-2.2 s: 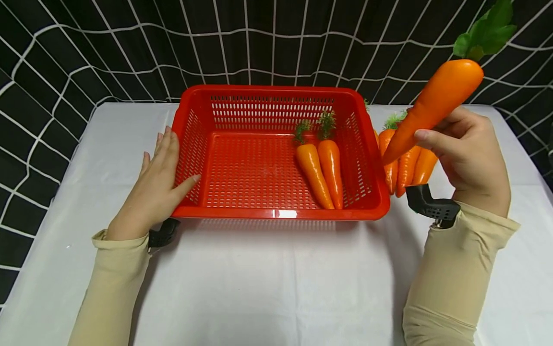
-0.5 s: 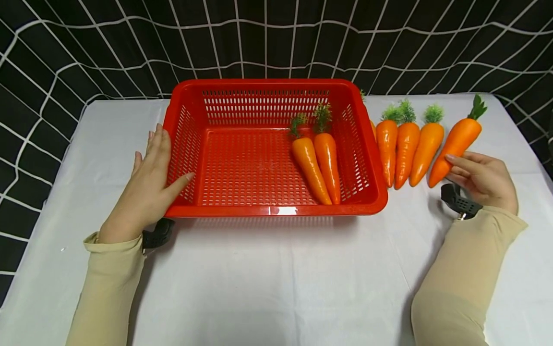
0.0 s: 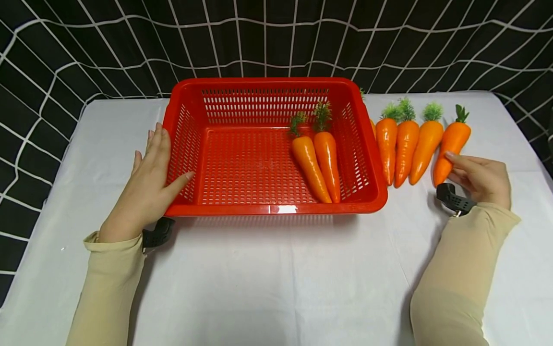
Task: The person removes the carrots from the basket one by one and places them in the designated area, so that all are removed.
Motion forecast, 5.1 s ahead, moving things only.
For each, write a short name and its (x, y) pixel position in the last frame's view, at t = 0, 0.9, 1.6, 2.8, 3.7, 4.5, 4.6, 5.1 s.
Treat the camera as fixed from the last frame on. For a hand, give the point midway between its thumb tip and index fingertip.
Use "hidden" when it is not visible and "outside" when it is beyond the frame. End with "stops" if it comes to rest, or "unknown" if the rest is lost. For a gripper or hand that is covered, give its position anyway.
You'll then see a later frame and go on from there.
right hand: (443, 158) (444, 162) (451, 158) (433, 112) (365, 104) (312, 112) (310, 116) (311, 129)

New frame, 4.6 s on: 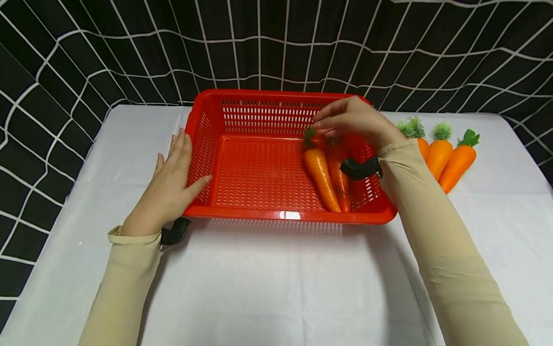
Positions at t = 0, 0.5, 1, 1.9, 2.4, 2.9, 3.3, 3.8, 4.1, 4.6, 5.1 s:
yellow-orange carrot with feathery leaves: (321, 176) (321, 176) (306, 185) (296, 203) (291, 182) (298, 166) (327, 136) (381, 132) (416, 142) (434, 175) (421, 207)
right hand: (324, 128) (323, 140) (306, 168) (309, 205) (302, 186) (309, 171) (333, 145) (383, 140) (410, 150) (427, 178) (420, 202)

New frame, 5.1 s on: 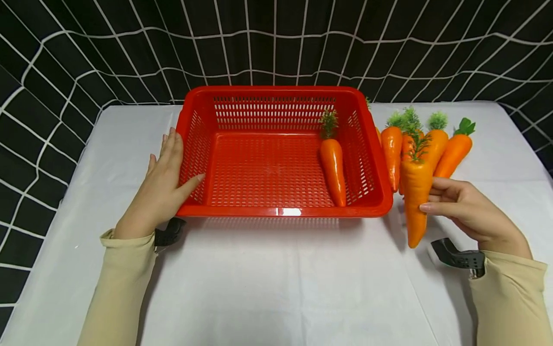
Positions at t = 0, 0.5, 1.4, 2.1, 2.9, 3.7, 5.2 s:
yellow-orange carrot with feathery leaves: (416, 198) (401, 220) (392, 238) (380, 226) stops
right hand: (416, 194) (401, 210) (390, 215) (383, 207) (396, 202) (410, 153) (331, 118)

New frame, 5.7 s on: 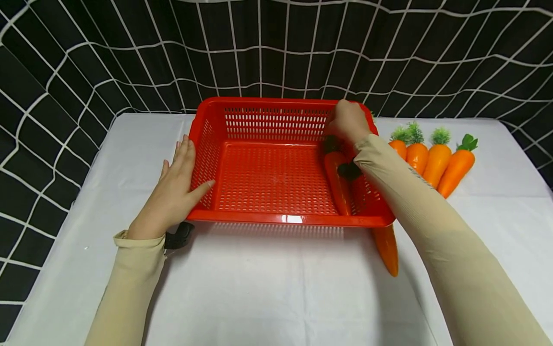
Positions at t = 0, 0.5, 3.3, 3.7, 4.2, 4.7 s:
deep orange carrot with feathery leaves: (337, 179) (331, 181) (464, 226) (467, 252) (422, 229) hidden
right hand: (337, 132) (330, 130) outside (522, 192) (439, 161) unknown

